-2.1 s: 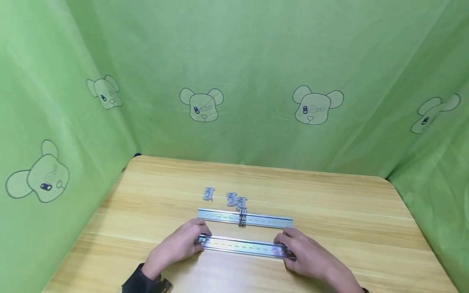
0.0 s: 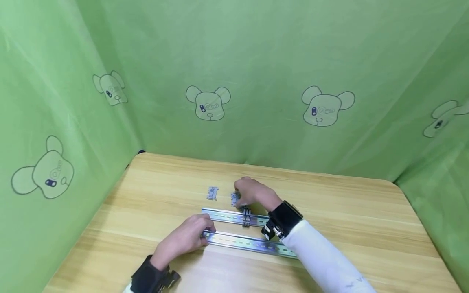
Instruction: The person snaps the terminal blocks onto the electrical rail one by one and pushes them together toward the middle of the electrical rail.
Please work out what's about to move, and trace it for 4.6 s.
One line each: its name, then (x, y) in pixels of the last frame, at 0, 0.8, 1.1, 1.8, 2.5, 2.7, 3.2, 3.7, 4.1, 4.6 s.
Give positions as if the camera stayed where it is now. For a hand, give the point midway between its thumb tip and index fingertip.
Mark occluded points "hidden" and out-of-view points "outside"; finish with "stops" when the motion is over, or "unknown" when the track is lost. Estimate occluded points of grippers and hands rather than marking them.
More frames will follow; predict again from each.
gray terminal block: (235, 199) (233, 195) (238, 190) (282, 217) (306, 243) (309, 248) (306, 252) (299, 251) (287, 248) (272, 246)
right hand: (248, 199) (243, 197) (246, 190) (290, 216) (316, 242) (319, 247) (315, 251) (310, 251) (297, 248) (281, 245)

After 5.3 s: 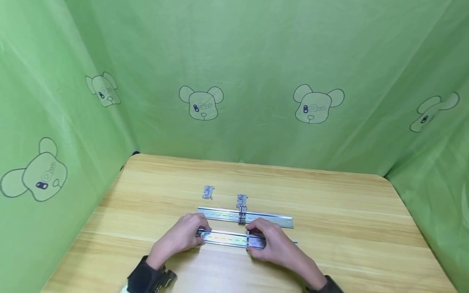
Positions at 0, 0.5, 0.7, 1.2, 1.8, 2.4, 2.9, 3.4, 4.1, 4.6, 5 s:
gray terminal block: (242, 200) (242, 200) (242, 200) (242, 200) (242, 200) (242, 200) (239, 201) (239, 201) (239, 189) (256, 192) (272, 200)
right hand: (258, 238) (250, 236) (249, 236) (248, 237) (254, 215) (245, 193) (245, 200) (246, 201) (248, 191) (261, 192) (278, 197)

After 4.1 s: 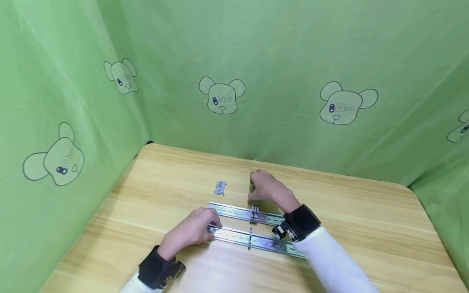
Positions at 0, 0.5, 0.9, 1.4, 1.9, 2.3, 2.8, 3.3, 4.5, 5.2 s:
gray terminal block: (252, 188) (271, 193) (289, 203) (306, 228) (316, 247) (317, 252) (315, 252) (308, 251) (275, 245) (260, 241)
right hand: (262, 191) (277, 193) (296, 201) (316, 226) (327, 245) (327, 250) (326, 251) (319, 249) (286, 241) (271, 238)

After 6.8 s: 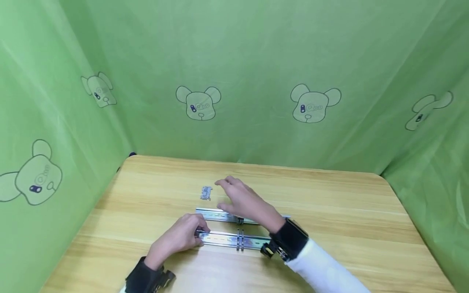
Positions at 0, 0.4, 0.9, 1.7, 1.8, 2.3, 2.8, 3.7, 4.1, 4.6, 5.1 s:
gray terminal block: (206, 193) (206, 193) (204, 194) (205, 191) (208, 190) (238, 192) (278, 216) (302, 247) (298, 247) (289, 245) (276, 244)
right hand: (229, 194) (219, 193) (217, 196) (217, 192) (218, 189) (247, 193) (288, 214) (312, 245) (308, 246) (299, 245) (286, 243)

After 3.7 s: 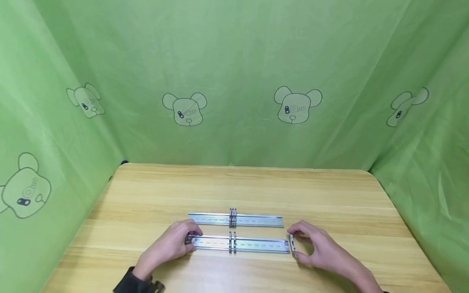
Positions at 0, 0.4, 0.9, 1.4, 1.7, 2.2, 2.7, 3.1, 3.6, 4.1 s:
gray terminal block: (292, 244) (288, 244) (279, 243) (267, 243) (259, 243) (246, 243) (237, 242) stops
right hand: (301, 242) (298, 243) (289, 242) (276, 241) (269, 241) (255, 239) (246, 238) (244, 238) stops

